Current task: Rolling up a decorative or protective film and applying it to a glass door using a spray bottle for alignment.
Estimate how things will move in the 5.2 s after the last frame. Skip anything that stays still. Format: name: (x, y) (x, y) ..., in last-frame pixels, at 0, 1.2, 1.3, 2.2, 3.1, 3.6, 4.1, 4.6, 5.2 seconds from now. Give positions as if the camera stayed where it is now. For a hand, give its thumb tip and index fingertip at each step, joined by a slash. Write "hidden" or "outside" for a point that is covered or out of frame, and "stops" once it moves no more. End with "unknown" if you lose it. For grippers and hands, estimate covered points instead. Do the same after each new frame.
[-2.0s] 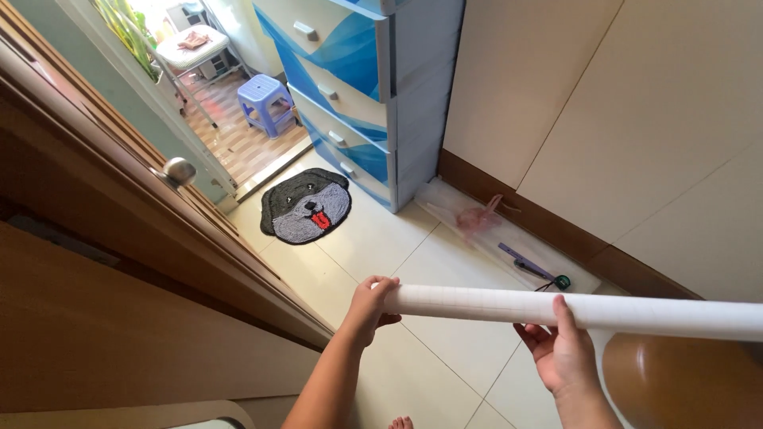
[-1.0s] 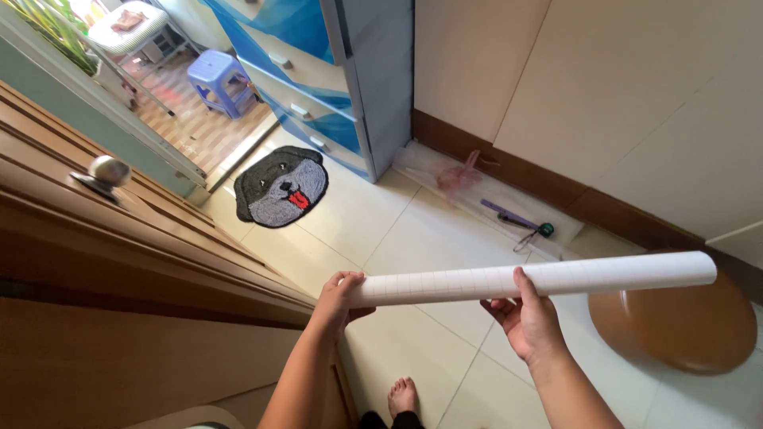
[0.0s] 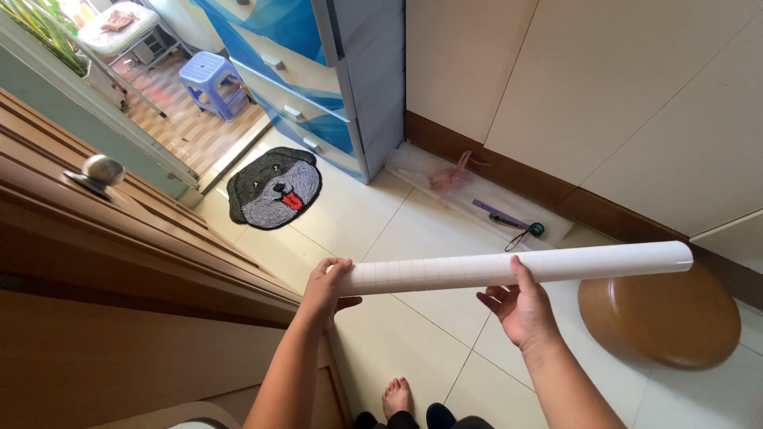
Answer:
white grid-backed film roll: (513, 268) (495, 273) (497, 274) (506, 258) (476, 240) (468, 231) (446, 250) (438, 251) (452, 234)
left hand: (348, 261)/(345, 264) (339, 264)/(338, 270) (339, 266)/(339, 274) (342, 257)/(339, 260) (329, 238)/(320, 243) (325, 233)/(320, 239) (304, 256)/(302, 267) (296, 260)/(293, 270) (304, 235)/(302, 247)
right hand: (515, 259)/(507, 266) (525, 258)/(518, 267) (524, 261)/(518, 266) (557, 246)/(544, 247) (603, 215)/(601, 220) (590, 201)/(595, 204) (561, 215)/(566, 217) (555, 214)/(564, 216) (575, 200)/(579, 205)

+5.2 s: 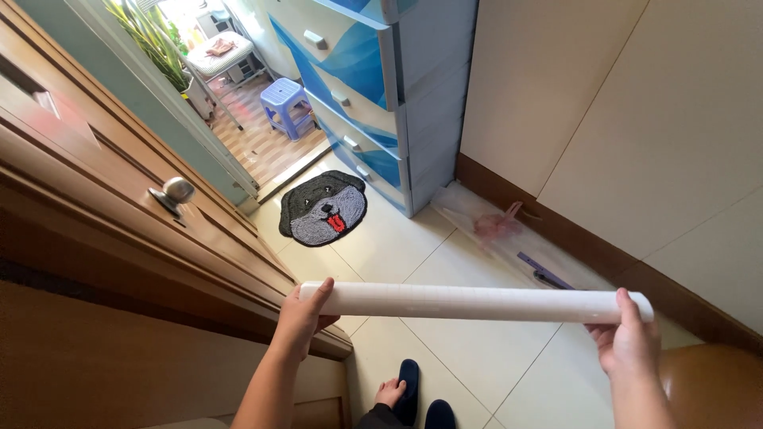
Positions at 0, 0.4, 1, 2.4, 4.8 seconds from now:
white grid-backed film roll: (477, 303) (480, 310) (485, 302) (316, 145) outside
left hand: (331, 279)/(328, 287) (340, 279)/(335, 288) (340, 274)/(336, 274) (317, 130)/(321, 135) outside
right hand: (622, 290)/(628, 295) (628, 303)/(634, 307) (636, 296)/(640, 300) unknown

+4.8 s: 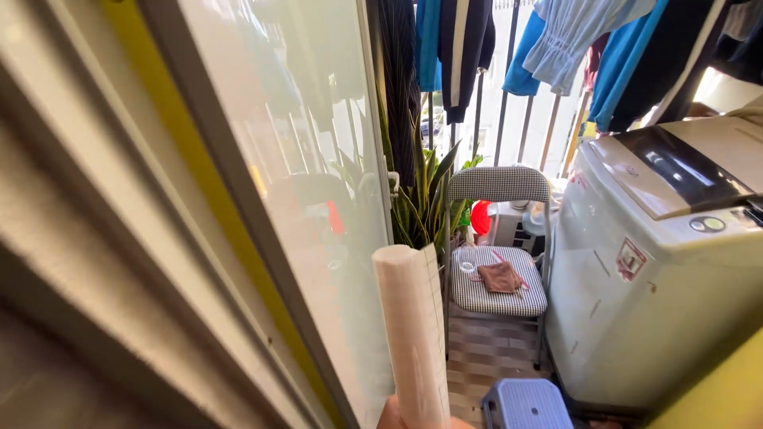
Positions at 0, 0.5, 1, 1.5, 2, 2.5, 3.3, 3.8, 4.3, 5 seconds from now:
white grid-backed film roll: (416, 352) (420, 267) (401, 248) (411, 219) (395, 238) (397, 215) (392, 235) (392, 269) (383, 261) (399, 230)
left hand: (441, 414)/(426, 394) (445, 291)/(424, 288) (432, 257)/(422, 254) (434, 259)/(407, 263) (420, 262)/(399, 261) (419, 253)/(396, 255) (412, 281)/(390, 283) (419, 298)/(396, 300) (413, 285)/(389, 287) (422, 224)/(404, 232)

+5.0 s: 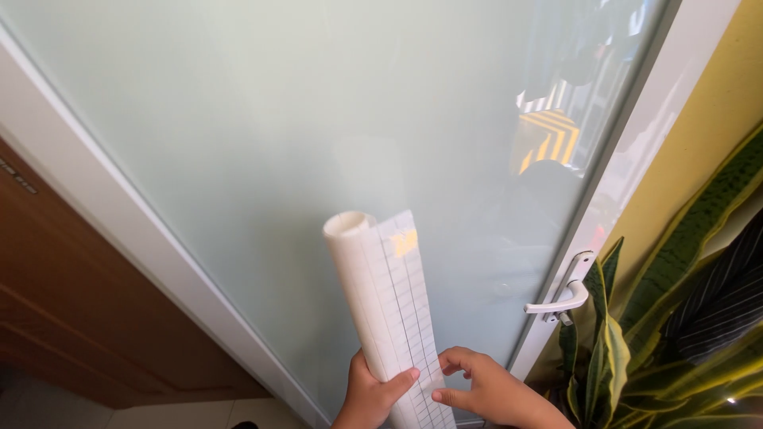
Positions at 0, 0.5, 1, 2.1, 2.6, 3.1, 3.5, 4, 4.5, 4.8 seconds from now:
white grid-backed film roll: (391, 334) (418, 338) (423, 377) (415, 335) (382, 317) (366, 312) (382, 310) (405, 313) stops
left hand: (417, 370)/(408, 344) (426, 396)/(420, 332) (327, 428)/(288, 374) (283, 250)/(363, 240) (276, 273)/(280, 203) (210, 257)/(193, 223) (198, 267)/(173, 245) (206, 267)/(212, 278) (209, 255)/(214, 270) (216, 250)/(214, 268)
right hand: (432, 395)/(434, 378) (448, 395)/(446, 400) (450, 331)/(463, 333) (435, 254)/(411, 243) (473, 199)/(458, 198) (546, 227)/(563, 222) (569, 196)/(589, 201) (585, 188)/(597, 194) (573, 179)/(599, 194) (569, 189)/(592, 205)

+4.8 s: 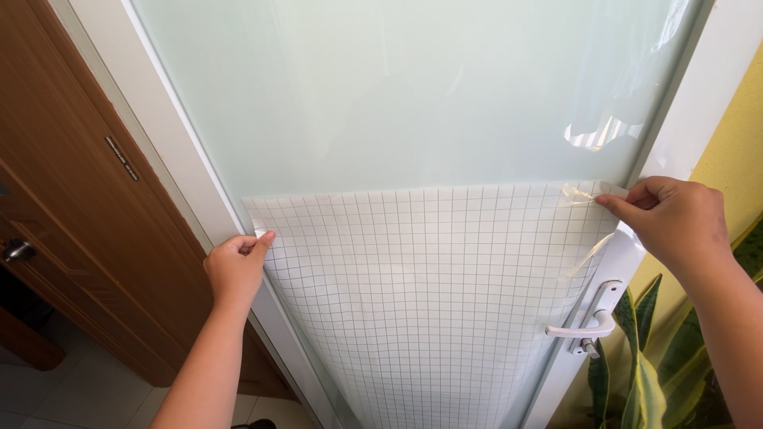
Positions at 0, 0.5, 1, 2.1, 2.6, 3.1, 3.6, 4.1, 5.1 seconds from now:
white grid-backed film roll: (432, 302) (430, 306) (426, 307) (433, 297) (425, 284) (426, 280) (426, 287) stops
left hand: (271, 232)/(268, 249) (273, 235)/(268, 251) (272, 234)/(267, 250) (272, 242)/(268, 259) (271, 245)/(267, 261) (273, 243)/(267, 257) (272, 248)/(262, 260) (269, 241)/(264, 259) (269, 241)/(264, 257)
right hand: (600, 199)/(626, 217) (603, 207)/(629, 218) (599, 205)/(622, 215) (600, 211)/(623, 216) (597, 206)/(621, 214) (604, 205)/(654, 221) (598, 211)/(655, 225) (600, 206)/(646, 224) (599, 207)/(645, 223)

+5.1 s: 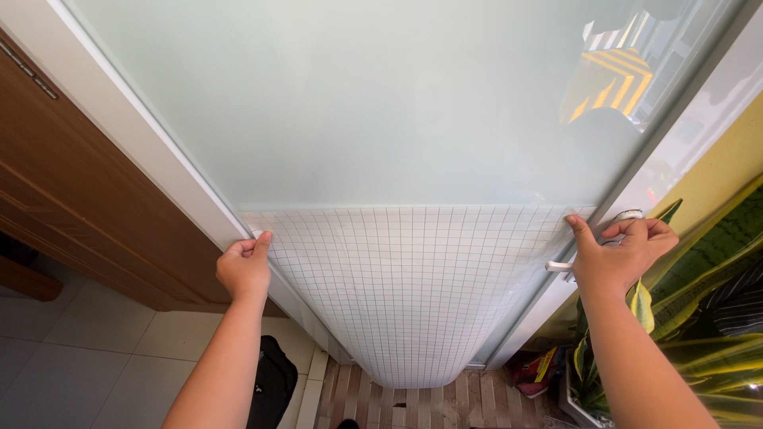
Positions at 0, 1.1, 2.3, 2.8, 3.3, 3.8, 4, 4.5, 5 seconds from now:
white grid-backed film roll: (415, 286) (413, 287) (410, 279) (416, 276) (415, 275) (439, 272) (435, 274) (412, 267) (421, 265)
left hand: (267, 233)/(263, 246) (297, 237)/(274, 236) (375, 222)/(279, 216) (374, 225)/(286, 225) (373, 243)/(297, 232) (430, 238)/(327, 228) (413, 231)/(312, 231) (386, 216)/(296, 232) (397, 226)/(300, 229)
right hand: (572, 215)/(607, 238) (575, 214)/(608, 240) (463, 298)/(489, 243) (488, 268)/(542, 218) (491, 273)/(541, 218) (488, 279)/(528, 226) (513, 361)/(521, 331) outside outside

